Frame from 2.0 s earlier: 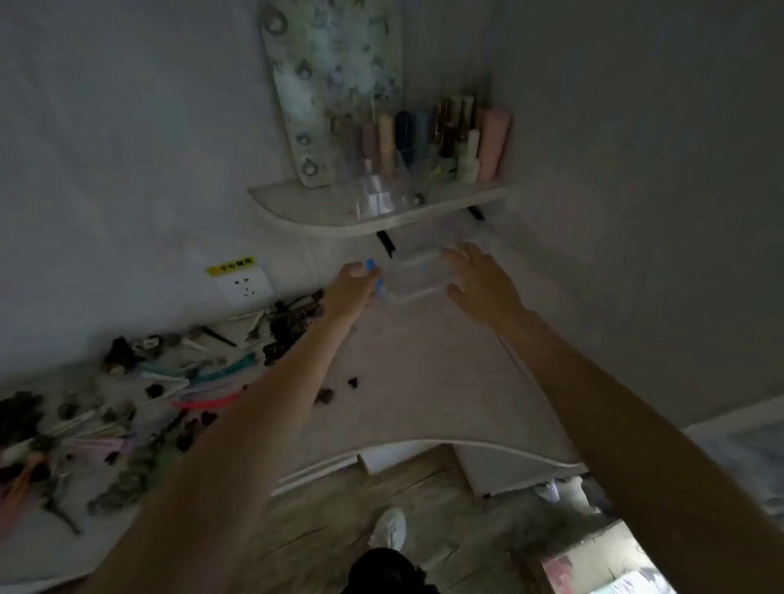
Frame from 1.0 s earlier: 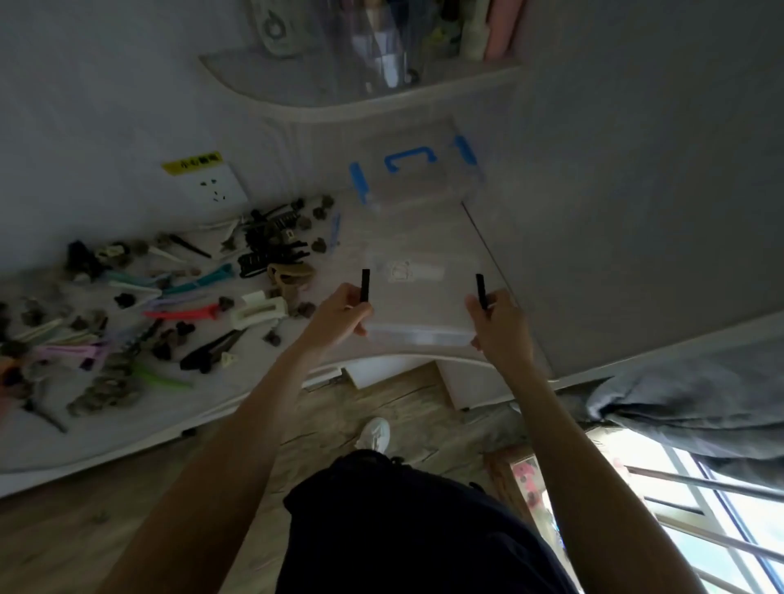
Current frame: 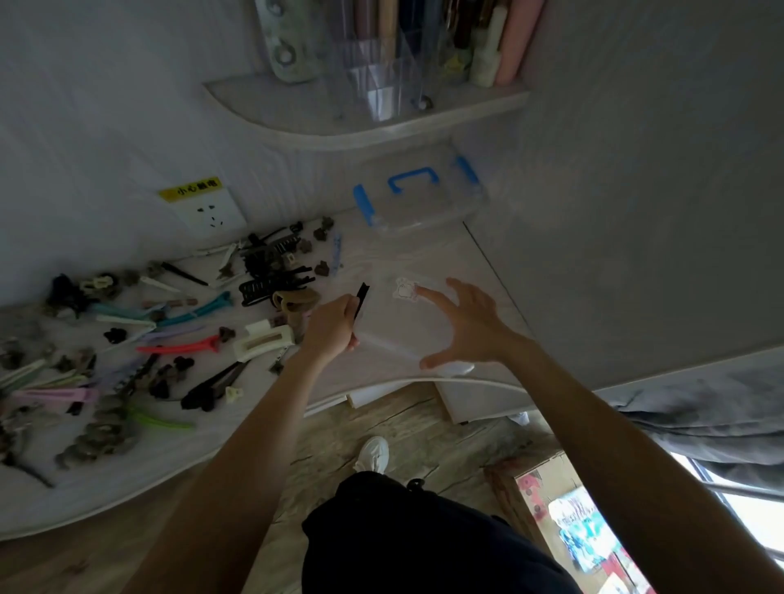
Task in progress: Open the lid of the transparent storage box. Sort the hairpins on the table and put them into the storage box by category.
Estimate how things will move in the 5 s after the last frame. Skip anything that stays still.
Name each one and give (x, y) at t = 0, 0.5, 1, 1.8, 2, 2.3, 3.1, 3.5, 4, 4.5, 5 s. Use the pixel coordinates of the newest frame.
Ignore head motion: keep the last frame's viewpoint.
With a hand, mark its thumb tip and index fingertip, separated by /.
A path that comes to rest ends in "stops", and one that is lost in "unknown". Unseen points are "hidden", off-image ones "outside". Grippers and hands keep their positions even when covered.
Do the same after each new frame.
clear storage box with black latches: (414, 325) (462, 312) (481, 314) (479, 321) stops
clear storage box with blue latches: (418, 194) (418, 194) (418, 194) (384, 232) (382, 232) (384, 230) (402, 223) (408, 234) stops
olive wavy claw clip: (98, 436) (98, 436) (98, 436) (98, 436) (98, 436) (98, 436) (98, 436) (98, 436) (120, 411) (141, 388) (121, 387)
cream rectangular claw clip: (263, 340) (263, 340) (263, 340) (263, 340) (263, 340) (263, 340) (263, 340) (263, 340) (263, 340) (209, 363) (190, 366)
tan claw clip: (295, 303) (295, 303) (295, 303) (295, 303) (295, 303) (295, 303) (295, 303) (295, 303) (295, 303) (222, 321) (163, 332)
long coral red hair clip: (180, 347) (180, 347) (180, 347) (180, 347) (180, 347) (180, 347) (180, 347) (180, 347) (180, 347) (180, 347) (149, 329)
long lime green hair clip: (162, 420) (162, 420) (162, 420) (162, 420) (162, 420) (162, 420) (162, 420) (162, 420) (162, 420) (172, 387) (161, 389)
left hand: (352, 299)/(358, 319) (433, 302)/(407, 267) (401, 250)/(385, 248) (314, 240)/(326, 246) (316, 245)/(325, 243) (323, 249)/(314, 226) (343, 235)/(334, 212) (348, 238)/(332, 219) (197, 413)/(115, 398) (205, 410)/(117, 381) (163, 358)/(125, 327)
right hand: (419, 365)/(418, 285) (528, 295)/(518, 285) (490, 280)/(480, 255) (449, 215)/(447, 204) (436, 216)/(432, 202) (401, 265)/(395, 251) (492, 222)/(501, 173) (468, 238)/(473, 211) (303, 367)/(328, 298) (214, 334)/(239, 303) (259, 258)/(268, 246)

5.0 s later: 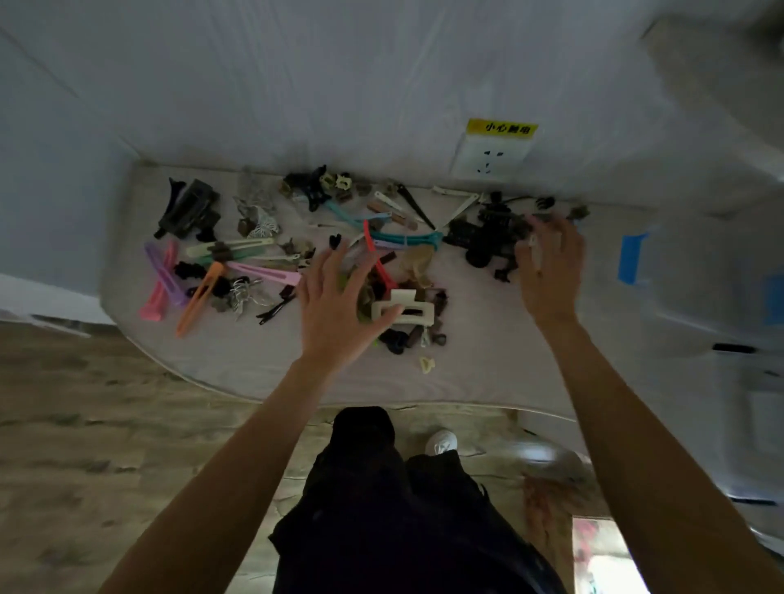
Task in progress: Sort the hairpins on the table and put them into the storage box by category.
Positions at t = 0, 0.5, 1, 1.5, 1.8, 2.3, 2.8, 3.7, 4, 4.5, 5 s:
large black looped claw clip: (478, 240) (452, 235) (381, 237) (376, 234) (417, 207) (678, 271) (766, 273) (668, 276) stops
olive wavy claw clip: (348, 311) (333, 303) (318, 295) (338, 301) (321, 281) (546, 261) (735, 264) (655, 270) stops
cream rectangular claw clip: (403, 311) (403, 311) (403, 311) (403, 311) (403, 311) (403, 311) (403, 311) (403, 311) (403, 311) (397, 317) (427, 291)
long coral red hair clip: (377, 257) (378, 257) (364, 270) stops
long lime green hair clip: (373, 325) (363, 322) (353, 319) stops
left hand: (397, 302)/(370, 252) (405, 284)/(385, 247) (282, 263)/(276, 241) (345, 317)/(343, 277) (324, 290)/(326, 268) (554, 225)/(562, 223) (766, 265)/(738, 257) (632, 247)/(642, 219) (630, 244)/(642, 227) (367, 306)/(371, 270) (405, 269)/(419, 237)
right hand: (524, 237)/(528, 221) (481, 209)/(478, 204) (398, 242)/(411, 222) (370, 249)/(388, 223) (415, 204)/(411, 205) (698, 268)/(728, 225) (764, 248)/(763, 239) (684, 251)/(677, 244) (714, 260)/(698, 250) (408, 338)/(409, 302) (444, 297)/(454, 269)

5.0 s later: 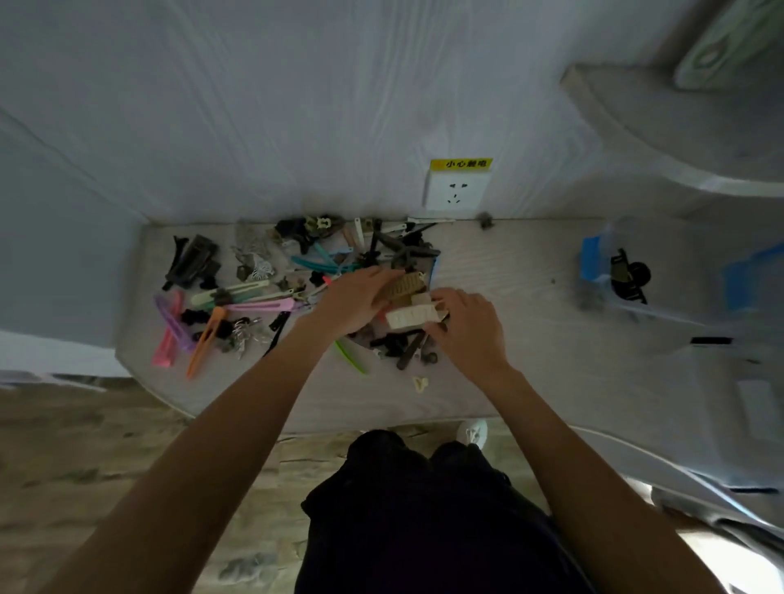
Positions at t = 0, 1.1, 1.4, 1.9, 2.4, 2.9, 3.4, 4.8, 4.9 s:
cream rectangular claw clip: (413, 315) (752, 270) (722, 270) (687, 285) (656, 298) stops
tan claw clip: (402, 287) (696, 261) (665, 292) (668, 280) (670, 268) (670, 268) (670, 268) hidden hidden
black claw clip: (294, 230) (294, 230) (294, 230) (294, 230) (294, 230) (303, 220) (308, 229) (623, 265) (623, 265)
dark brown claw clip: (404, 251) (404, 251) (404, 251) (404, 251) (404, 251) (390, 253) (410, 253) (674, 269) (668, 270)
left hand: (390, 296)/(401, 266) (699, 274)/(688, 224) (672, 280)/(669, 254) (603, 258)/(608, 245) (354, 292)/(345, 272) (291, 240)/(282, 219) (303, 240)/(300, 211) (615, 275)/(612, 238) (613, 271)/(613, 241)
right hand: (428, 319)/(434, 292) (752, 261)/outside (726, 262)/(750, 249) (698, 281)/(684, 274) (413, 327)/(404, 286) (390, 274)/(389, 240) (400, 270)/(413, 235) (689, 286)/(700, 261) (684, 285)/(689, 262)

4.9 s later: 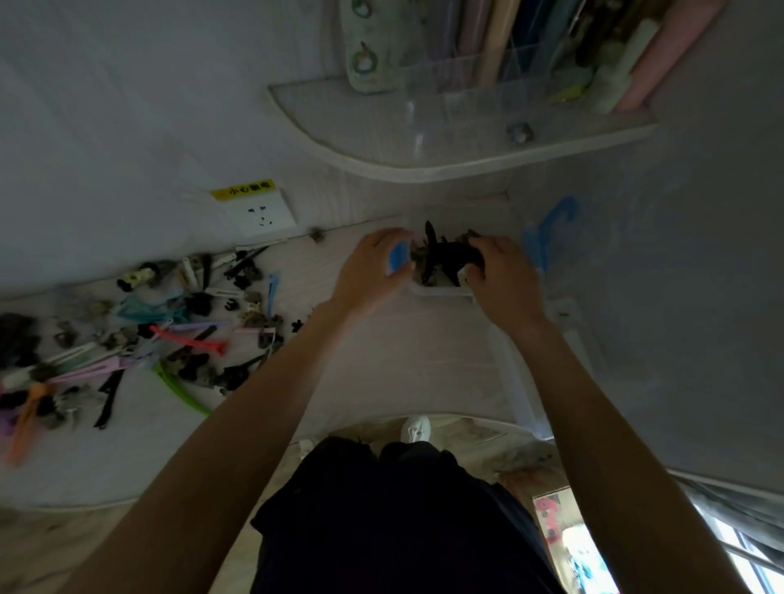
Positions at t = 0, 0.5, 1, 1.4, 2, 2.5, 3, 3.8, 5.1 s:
dark grey rectangular claw clip: (15, 338) (15, 338) (15, 338) (15, 338) (18, 328) (89, 293) (443, 240) (461, 255) (458, 254)
silver metal claw clip: (75, 320) (75, 320) (75, 320) (81, 313) (91, 302) (194, 294) (497, 292) (495, 268) (484, 268)
long lime green hair clip: (180, 389) (180, 389) (180, 389) (180, 389) (180, 389) (180, 389) (180, 389) (180, 389) (198, 384)
left hand: (410, 262)/(409, 233) (129, 373)/(130, 354) (48, 414)/(25, 400) (23, 399)/(30, 395) (23, 338)/outside (78, 297)/(85, 295) (454, 239)/(422, 223) (450, 263)/(439, 263) (184, 406)/(196, 377)
right hand: (471, 261)/(475, 239) (229, 395)/(208, 364) (178, 370)/(169, 357) (74, 333)/(23, 312) (84, 324)/(88, 290) (188, 297)/(193, 283) (489, 283)/(513, 265) (513, 267)/(503, 249) (252, 404)/(257, 401)

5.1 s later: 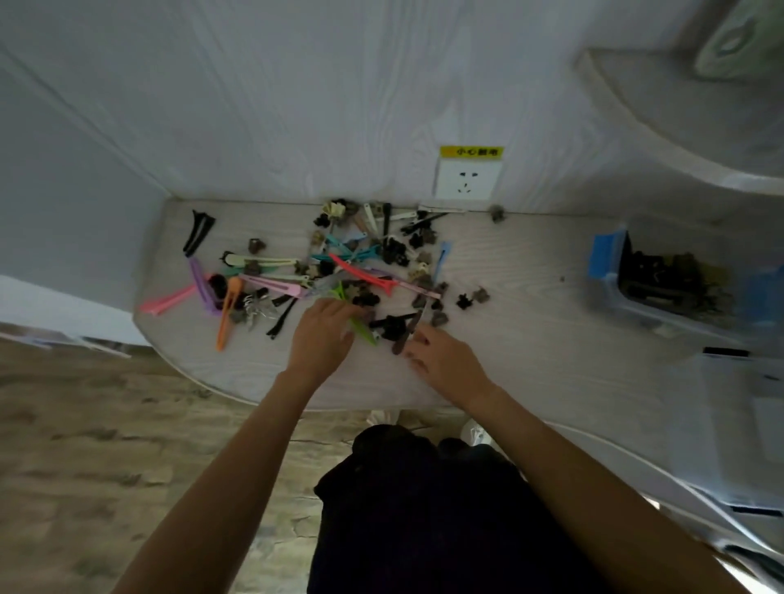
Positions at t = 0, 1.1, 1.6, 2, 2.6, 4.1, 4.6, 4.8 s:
long coral red hair clip: (363, 273) (380, 280) (372, 327) (375, 328) (331, 316) (467, 330) (671, 378) (708, 403)
long lime green hair clip: (360, 325) (378, 271) (377, 314) (379, 316) (334, 301) (485, 322) (696, 354) (701, 365)
long brown hair clip: (405, 333) (420, 329) (420, 329) (417, 336) hidden (659, 379) (747, 404) (757, 403)
left hand: (344, 340)/(359, 317) (367, 271)/(367, 261) (367, 347)/(356, 313) (364, 325)/(359, 310) (320, 321)/(312, 304) (479, 343)/(466, 341) (723, 406)/(717, 416) (769, 434)/(755, 430)
right hand: (411, 360)/(410, 358) (431, 284)/(431, 283) (441, 289)/(438, 285) (439, 329)/(437, 322) (430, 305)/(437, 310) (641, 388)/(620, 394) (760, 434)/(761, 420) outside

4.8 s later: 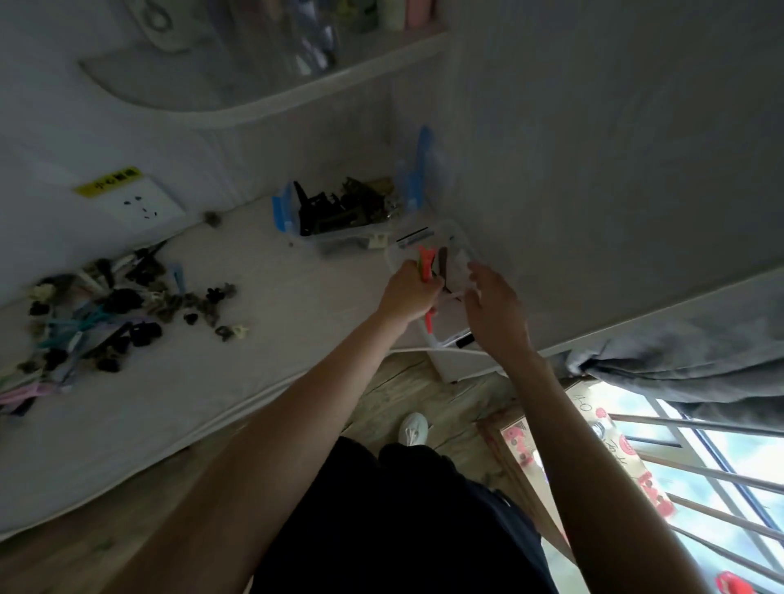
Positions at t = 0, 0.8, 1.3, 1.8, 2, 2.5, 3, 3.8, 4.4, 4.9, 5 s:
long coral red hair clip: (428, 279) (457, 282) stops
long lime green hair clip: (403, 254) (441, 273) stops
slim black hair clip: (78, 277) (78, 277) (78, 277) (78, 277) (78, 277) (78, 277) (78, 277) (112, 276) (112, 273) (101, 296) (101, 298)
left hand: (439, 280)/(431, 282) (212, 329)/(214, 318) (63, 314)/(59, 300) (130, 292)/(118, 274) (133, 298)/(122, 279) (100, 271)/(96, 259) (46, 271)/(55, 260) (114, 291)/(105, 288) (99, 313)/(83, 308) (60, 315)/(68, 325) (47, 318)/(63, 331)
right hand: (473, 289)/(468, 266) (281, 310)/(272, 300) (135, 270)/(142, 244) (179, 287)/(182, 263) (162, 272)/(176, 260) (176, 281)/(171, 277) (173, 263)/(160, 258) (155, 272)/(161, 260) (149, 277)/(163, 266) (142, 300)/(142, 289) (142, 298)/(149, 288)

